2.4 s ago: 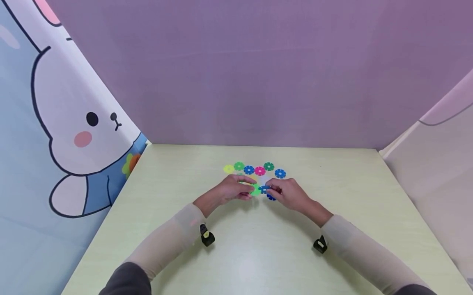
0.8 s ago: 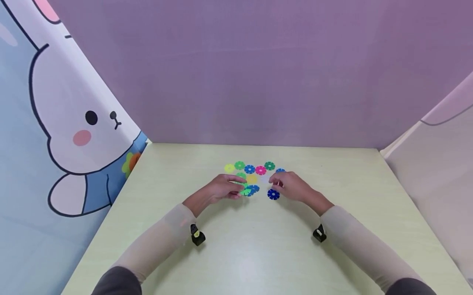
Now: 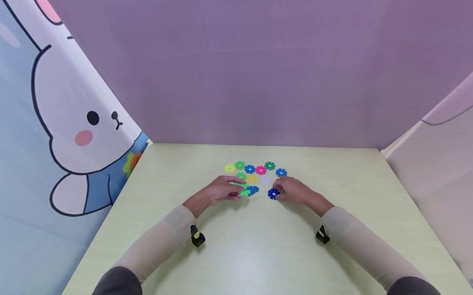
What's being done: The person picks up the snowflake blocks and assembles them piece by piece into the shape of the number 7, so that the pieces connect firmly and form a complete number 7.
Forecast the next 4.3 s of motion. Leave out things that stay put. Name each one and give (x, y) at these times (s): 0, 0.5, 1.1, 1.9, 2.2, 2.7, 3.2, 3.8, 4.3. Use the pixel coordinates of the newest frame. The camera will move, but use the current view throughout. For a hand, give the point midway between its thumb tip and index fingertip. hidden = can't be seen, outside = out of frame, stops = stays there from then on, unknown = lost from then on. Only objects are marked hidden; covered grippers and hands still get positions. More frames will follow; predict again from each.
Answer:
right hand: (273, 194) (274, 194) (271, 193) (267, 188) (265, 188) (265, 187) (266, 188) (268, 187) (276, 176)

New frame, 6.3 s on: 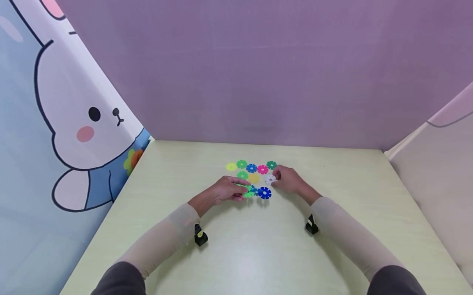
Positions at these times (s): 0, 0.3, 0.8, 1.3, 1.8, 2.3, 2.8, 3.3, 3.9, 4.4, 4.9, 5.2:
white snowflake block: (270, 179) (271, 179) (271, 178) (271, 183) (272, 185) (271, 185) (272, 185) (271, 182) (272, 186) (272, 186) stops
right hand: (271, 181) (273, 181) (269, 182) (269, 188) (271, 189) (269, 190) (270, 190) (269, 189) (271, 190) (270, 191) (279, 179) (280, 172)

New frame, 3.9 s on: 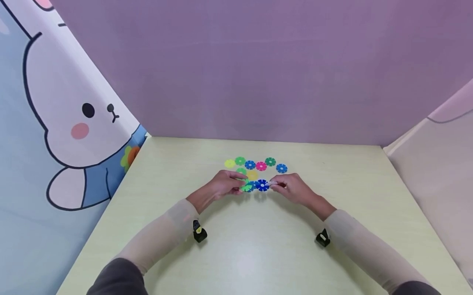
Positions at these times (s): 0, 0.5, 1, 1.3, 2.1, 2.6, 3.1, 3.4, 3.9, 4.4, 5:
blue snowflake block: (282, 168) (282, 168) (282, 168) (282, 168) (282, 166) (284, 167) (284, 168) (282, 172) (282, 179) (282, 182) (279, 182)
right hand: (270, 188) (270, 189) (278, 176) (279, 169) (281, 166) (284, 166) (283, 167) (282, 170) (281, 179) stops

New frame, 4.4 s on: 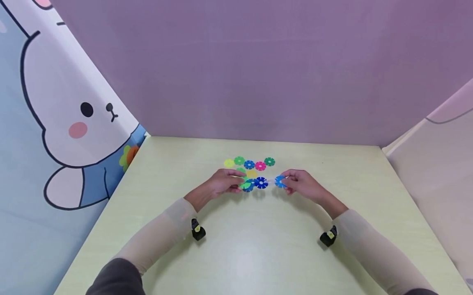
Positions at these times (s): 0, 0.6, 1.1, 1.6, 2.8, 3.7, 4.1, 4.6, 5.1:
light green snowflake block: (245, 184) (244, 184) (244, 182) (242, 185) hidden hidden hidden hidden (241, 209)
blue snowflake block: (253, 183) (251, 183) (251, 181) (250, 183) hidden hidden hidden hidden (247, 203)
dark blue snowflake block: (262, 183) (260, 183) (260, 181) (258, 183) (256, 182) (254, 179) (254, 180) (254, 192) (254, 197)
white snowflake block: (270, 182) (269, 182) (269, 181) (267, 182) (264, 183) (262, 180) (262, 181) (261, 185) (260, 190)
blue snowflake block: (280, 182) (278, 182) (278, 180) (276, 182) (273, 184) (270, 183) (270, 184) (269, 186) (266, 185)
left hand: (244, 179) (243, 180) (243, 178) (247, 178) (264, 186) (264, 182) (263, 184) (263, 186) (260, 183)
right hand: (279, 181) (276, 180) (276, 179) (275, 180) (272, 183) (270, 180) (267, 181) (266, 183) (263, 179)

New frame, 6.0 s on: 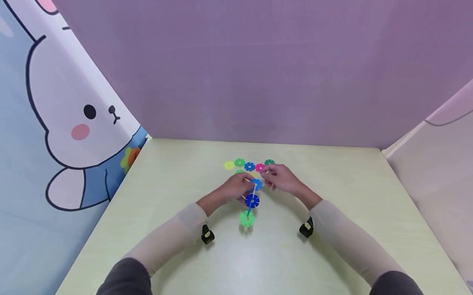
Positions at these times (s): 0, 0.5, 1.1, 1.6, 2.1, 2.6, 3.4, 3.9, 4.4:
white snowflake block: (254, 191) (246, 193) (244, 193) (246, 194) stops
blue snowflake block: (257, 185) (248, 187) stops
pink snowflake block: (260, 168) (260, 168) (261, 168) (261, 169) (262, 170) (261, 171) (260, 183) stops
left hand: (254, 183) (245, 185) (242, 186) (244, 186) stops
right hand: (259, 175) (262, 169) (260, 166) (260, 168) (263, 170) (261, 174) (260, 187) (257, 189) (256, 189)

